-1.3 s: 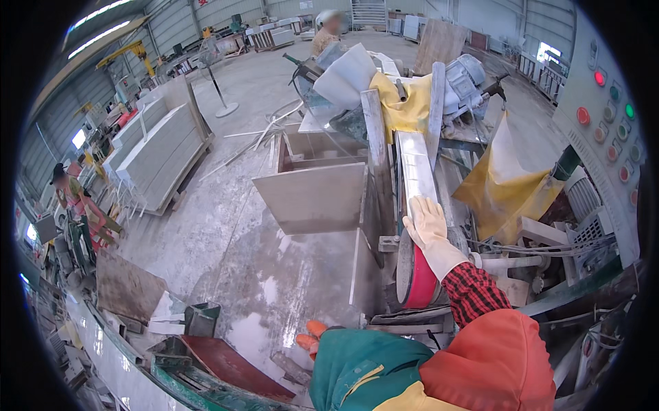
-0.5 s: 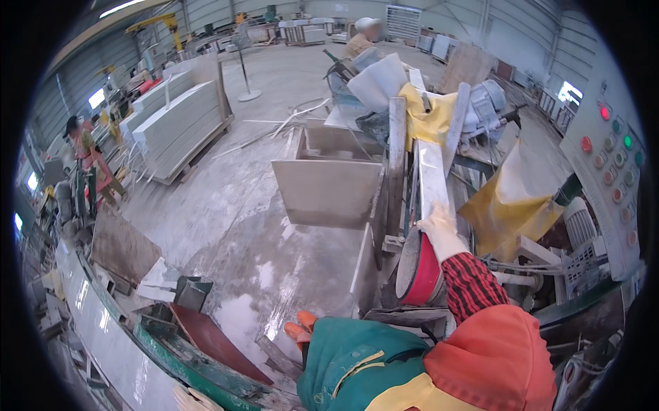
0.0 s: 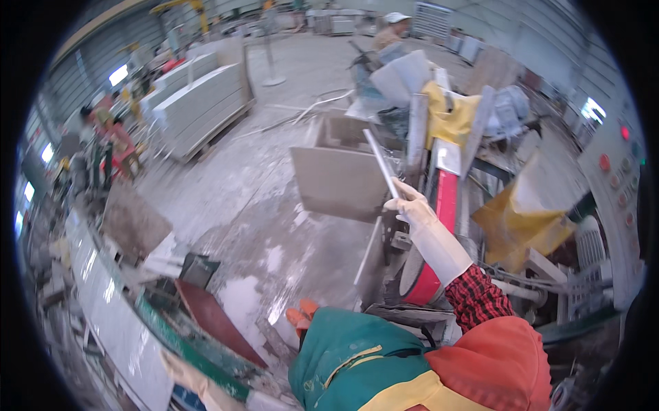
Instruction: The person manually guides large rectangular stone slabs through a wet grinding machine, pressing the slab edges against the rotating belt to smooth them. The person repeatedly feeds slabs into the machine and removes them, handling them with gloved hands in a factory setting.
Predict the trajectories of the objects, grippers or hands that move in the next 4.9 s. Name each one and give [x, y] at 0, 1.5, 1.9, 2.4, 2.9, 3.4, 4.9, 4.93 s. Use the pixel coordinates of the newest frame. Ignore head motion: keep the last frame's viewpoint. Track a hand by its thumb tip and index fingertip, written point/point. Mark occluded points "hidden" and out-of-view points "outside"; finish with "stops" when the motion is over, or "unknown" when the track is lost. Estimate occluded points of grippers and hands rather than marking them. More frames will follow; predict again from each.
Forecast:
white rectangular marble tile: [384, 169] [169, 398] [173, 396] [157, 387] stops
left hand: [165, 354]/[155, 353] [177, 404]/[181, 400] [184, 400]/[194, 403] [171, 400]/[172, 404] [206, 347]/[193, 337] [213, 352]/[204, 345] stops
right hand: [390, 207]/[390, 182] [423, 197]/[424, 183] [424, 199]/[428, 184] [428, 193]/[435, 181] [433, 190]/[437, 190] [432, 183]/[438, 179] [432, 194]/[439, 184] [432, 194]/[439, 185]

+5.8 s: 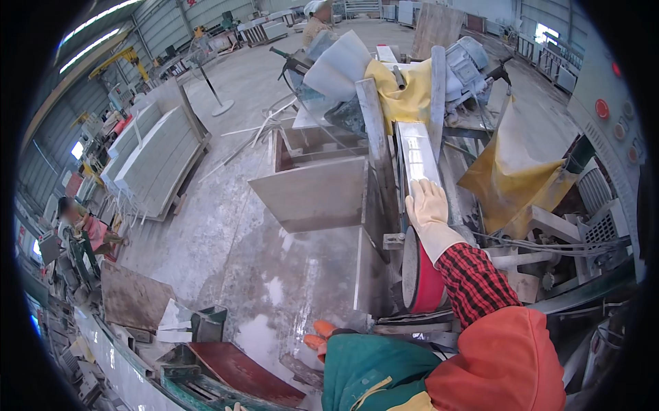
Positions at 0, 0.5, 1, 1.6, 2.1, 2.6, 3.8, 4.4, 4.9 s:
white rectangular marble tile: [420, 170] [421, 173] [422, 177] [423, 182] [420, 180] [419, 183] outside outside outside
left hand: [243, 406]/[238, 403] [244, 407]/[238, 403] [243, 406]/[238, 402] [244, 406]/[239, 403] [244, 403]/[238, 400] [236, 403]/[231, 400] outside outside outside
right hand: [411, 198]/[417, 186] [412, 203]/[418, 191] [412, 209]/[418, 196] [413, 217]/[418, 201] [413, 223]/[430, 198] [416, 186]/[413, 177] [333, 245]/[321, 233] [416, 185]/[417, 175] [416, 191]/[419, 181]

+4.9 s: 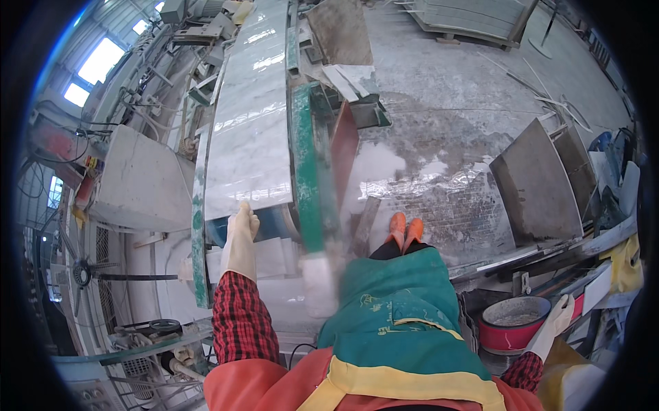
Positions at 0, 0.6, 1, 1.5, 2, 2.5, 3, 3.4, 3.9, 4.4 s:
white rectangular marble tile: [248, 198] [247, 171] stops
white rectangular marble tile: [596, 289] [598, 290] [594, 293] [598, 292] [595, 292] [592, 293] [591, 295] [590, 296] [588, 298] [584, 301]
left hand: [243, 200]/[249, 210] [237, 203]/[240, 206] [309, 174]/[302, 160] [332, 185]/[323, 165] [330, 188]/[322, 170] [331, 188]/[326, 175] [320, 189]/[319, 175] [309, 172]/[307, 162] [316, 177]/[303, 161] [322, 181]/[317, 166]
right hand: [566, 295]/[572, 295] [576, 302]/[580, 305] [571, 296]/[577, 299] [580, 290]/[581, 296] [574, 292]/[583, 293] [570, 292]/[581, 295] [569, 295]/[579, 297] [568, 296]/[577, 298] [565, 296]/[574, 299] [562, 302]/[572, 303]

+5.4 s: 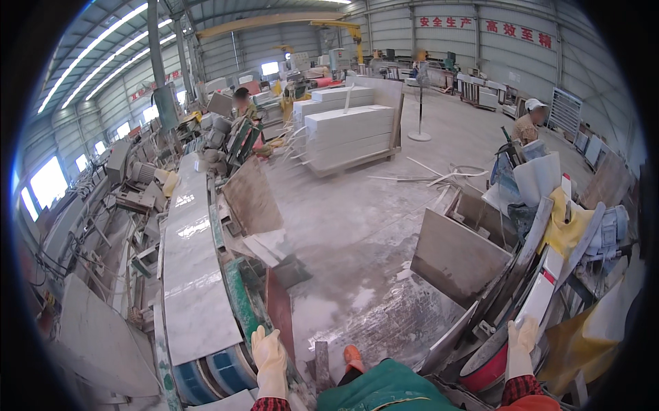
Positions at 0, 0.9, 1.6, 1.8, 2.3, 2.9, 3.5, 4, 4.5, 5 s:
white rectangular marble tile: [534, 306] [530, 277] [245, 346] [216, 361] [211, 362] [209, 360] [210, 358] [212, 356] stops
white rectangular marble tile: [553, 263] [553, 263] [553, 263] [553, 263] [553, 263] [553, 263] [553, 263] [550, 276] stops
left hand: [278, 340]/[278, 331] [281, 336]/[276, 326] [245, 350]/[235, 341] [213, 369]/[205, 364] [209, 372]/[202, 368] [203, 366]/[206, 366] [206, 364]/[214, 372] [218, 352]/[203, 342] [233, 343]/[216, 332] [229, 341]/[215, 331]
right hand: [514, 326]/[529, 316] [523, 287]/[527, 283] [303, 351]/[282, 331] [354, 323]/[344, 305] [532, 291]/[541, 283] [529, 302]/[537, 294] [524, 307]/[533, 297] [532, 294]/[541, 283] [534, 287]/[540, 284] [534, 288]/[540, 282]

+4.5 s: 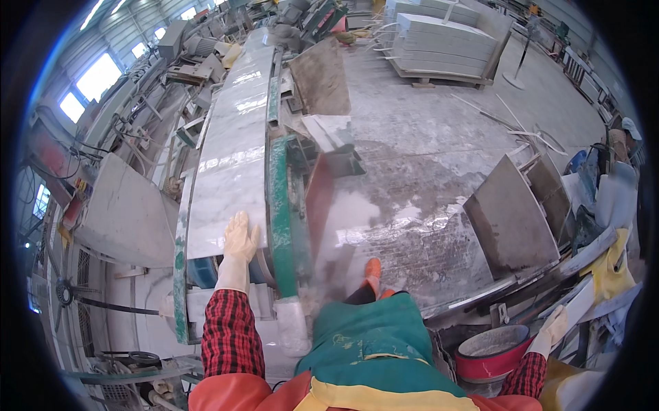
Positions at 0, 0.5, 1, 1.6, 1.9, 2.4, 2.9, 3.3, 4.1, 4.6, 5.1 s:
white rectangular marble tile: [228, 237] [225, 235] [226, 235] [224, 234] [222, 234] [219, 225] stops
white rectangular marble tile: [575, 307] [572, 308] [568, 312] [567, 315] [563, 318] [565, 315] [563, 317] [561, 322] [568, 328] [441, 206] [234, 257]
left hand: [256, 228]/[242, 212] [252, 225]/[241, 211] [217, 219]/[217, 219] [212, 217]/[213, 218] [211, 216]/[214, 219] [233, 220]/[224, 213] [297, 234]/[293, 217] [295, 233]/[294, 219] [290, 233]/[289, 221] [346, 219]/[343, 206] [227, 260]/[221, 253]
right hand: [560, 306]/[565, 307] [559, 307]/[566, 306] [553, 313]/[561, 312] [550, 317]/[560, 313] [548, 319]/[559, 315] [554, 316]/[564, 314] [548, 318]/[559, 318] [537, 327]/[552, 325] [576, 307]/[572, 308] [447, 262]/[454, 221] [346, 264]/[336, 233]

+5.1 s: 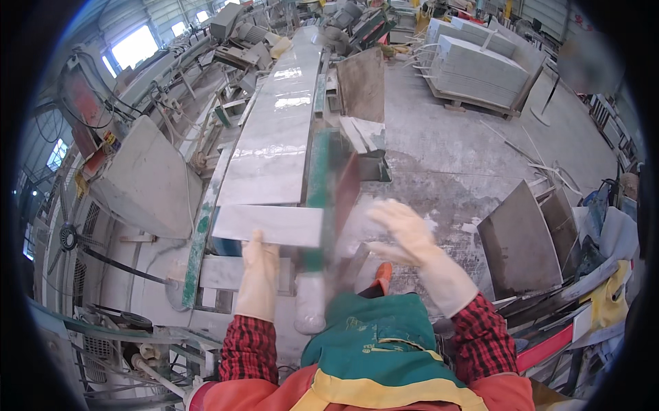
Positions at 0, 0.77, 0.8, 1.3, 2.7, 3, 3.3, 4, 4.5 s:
white rectangular marble tile: [268, 225] [251, 218] [254, 216] [255, 215] [264, 208] stops
left hand: [258, 229]/[252, 223] [244, 223]/[245, 223] [244, 222]/[246, 222] [244, 219]/[248, 221] [332, 221]/[331, 203] stops
right hand: [378, 246]/[375, 214] [549, 332]/[558, 329] [549, 333]/[557, 331] [546, 336]/[554, 334] [563, 330]/[566, 333] [561, 330]/[566, 333] [559, 332]/[566, 333] stops

